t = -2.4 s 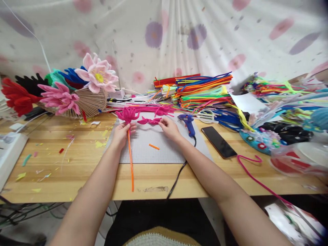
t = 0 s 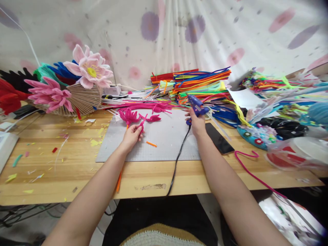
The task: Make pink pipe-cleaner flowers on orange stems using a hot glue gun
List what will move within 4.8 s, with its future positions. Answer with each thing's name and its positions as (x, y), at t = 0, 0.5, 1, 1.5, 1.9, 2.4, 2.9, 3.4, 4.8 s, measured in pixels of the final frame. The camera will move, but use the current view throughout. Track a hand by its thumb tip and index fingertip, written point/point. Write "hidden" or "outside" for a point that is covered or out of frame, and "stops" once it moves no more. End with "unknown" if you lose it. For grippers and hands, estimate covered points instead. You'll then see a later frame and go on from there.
blue hot glue gun: (197, 108) (167, 121) (164, 123) (165, 123) (165, 123) (166, 122) (165, 123) (165, 123) (167, 121)
right hand: (188, 109)/(187, 111) (163, 125)/(165, 131) (160, 128)/(165, 133) (161, 127)/(166, 132) (161, 127)/(166, 132) (161, 127)/(166, 132) (161, 127)/(166, 132) (161, 128)/(166, 132) (162, 125)/(165, 128)

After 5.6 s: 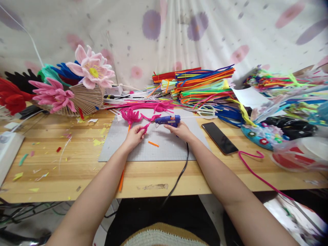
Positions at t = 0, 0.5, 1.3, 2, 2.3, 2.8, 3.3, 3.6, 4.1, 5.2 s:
blue hot glue gun: (169, 121) (168, 122) (166, 124) (167, 122) (168, 122) (168, 121) (167, 122) (167, 122) (171, 119) (185, 116)
pink pipe-cleaner petal: (145, 127) (145, 127) (145, 128) (146, 128) (145, 128) (145, 128) (145, 128) (146, 127) (146, 127) (138, 120)
left hand: (147, 129)/(146, 131) (146, 129)/(146, 131) (145, 130)/(146, 131) (146, 130)/(147, 130) (146, 130)/(147, 131) (146, 130)/(147, 130) (147, 129)/(147, 130) (147, 129)/(147, 130) (147, 129)/(147, 130) (140, 122)/(139, 119)
right hand: (164, 126)/(166, 127) (163, 126)/(166, 128) (162, 129)/(165, 130) (163, 128)/(165, 129) (164, 127)/(166, 129) (164, 127)/(167, 129) (163, 127)/(166, 129) (163, 127)/(166, 128) (166, 124)/(169, 127) (171, 129)/(175, 127)

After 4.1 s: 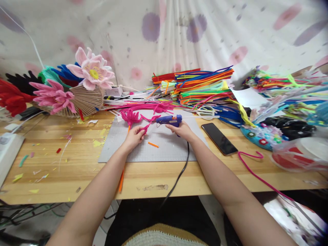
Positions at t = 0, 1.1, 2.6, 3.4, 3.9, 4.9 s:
blue hot glue gun: (171, 120) (188, 117) stops
pink flower on orange stem: (130, 122) (130, 122) (132, 122) (140, 124) stops
pink pipe-cleaner petal: (146, 128) (138, 121) (183, 104) (156, 116) (147, 119) (147, 120)
left hand: (147, 130)/(147, 131) (140, 123)/(139, 120) (132, 121)/(134, 122) (139, 127)/(144, 124) (144, 128)/(148, 125) (144, 122)/(150, 126)
right hand: (166, 125)/(169, 128) (171, 130)/(174, 128) (191, 111)/(187, 109) (158, 110)/(159, 115) (149, 113)/(147, 116) (147, 114)/(149, 118)

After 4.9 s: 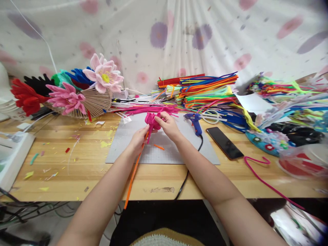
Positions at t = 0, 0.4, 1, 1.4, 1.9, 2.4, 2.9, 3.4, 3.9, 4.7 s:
pink flower on orange stem: (149, 126) (150, 127) (152, 126) (147, 123) (147, 124) (145, 125) (145, 125) (149, 124) (157, 123) (157, 123)
left hand: (152, 124)/(157, 128) (153, 126)/(155, 129) (152, 126)/(157, 127) (146, 124)/(152, 124) (146, 124)/(153, 125) (146, 125)/(150, 128) (145, 124)/(151, 127) (150, 124)/(150, 132) (155, 132)/(158, 132) (158, 133)/(159, 134)
right hand: (155, 117)/(156, 121) (152, 118)/(154, 123) (157, 119)/(160, 115) (146, 132)/(149, 137) (145, 134)/(150, 138) (143, 136)/(149, 141) (143, 136)/(149, 140) (149, 125)/(153, 132) (153, 122)/(150, 125) (154, 122)/(152, 126)

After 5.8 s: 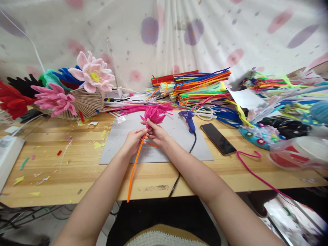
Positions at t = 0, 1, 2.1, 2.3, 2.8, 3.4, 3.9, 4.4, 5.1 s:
pink flower on orange stem: (151, 120) (152, 122) (149, 119) (150, 119) (144, 119) (132, 120) stops
left hand: (149, 130)/(150, 131) (150, 132)/(151, 132) (146, 131)/(149, 131) (147, 132)/(149, 132) (142, 129)/(144, 128) (135, 123)/(136, 125) (134, 125)/(134, 130) (128, 123)/(129, 127) (127, 123)/(128, 129)
right hand: (147, 119)/(142, 122) (149, 122)/(145, 123) (148, 120)/(143, 122) (148, 121)/(146, 123) (145, 121)/(144, 126) (158, 123)/(157, 122) (159, 122)/(158, 116) (162, 119)/(162, 118) (159, 121)/(159, 122)

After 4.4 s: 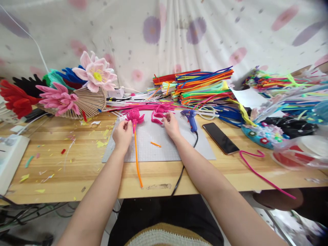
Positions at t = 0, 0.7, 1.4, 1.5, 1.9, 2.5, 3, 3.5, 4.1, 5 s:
blue hot glue gun: (191, 118) (191, 118) (191, 118) (191, 118) (190, 118) (176, 124) stops
pink pipe-cleaner petal: (156, 120) (159, 118) (142, 126) (144, 126) (150, 130) stops
left hand: (131, 122)/(131, 126) (130, 122)/(130, 128) (146, 126)/(146, 125) (148, 128)/(147, 127) (152, 134)/(152, 133) stops
right hand: (164, 118)/(163, 117) (161, 120)/(161, 122) (161, 131)/(161, 133) (176, 132)/(178, 135) (187, 123)/(192, 121) (173, 129)/(174, 133) (170, 131)/(173, 135) stops

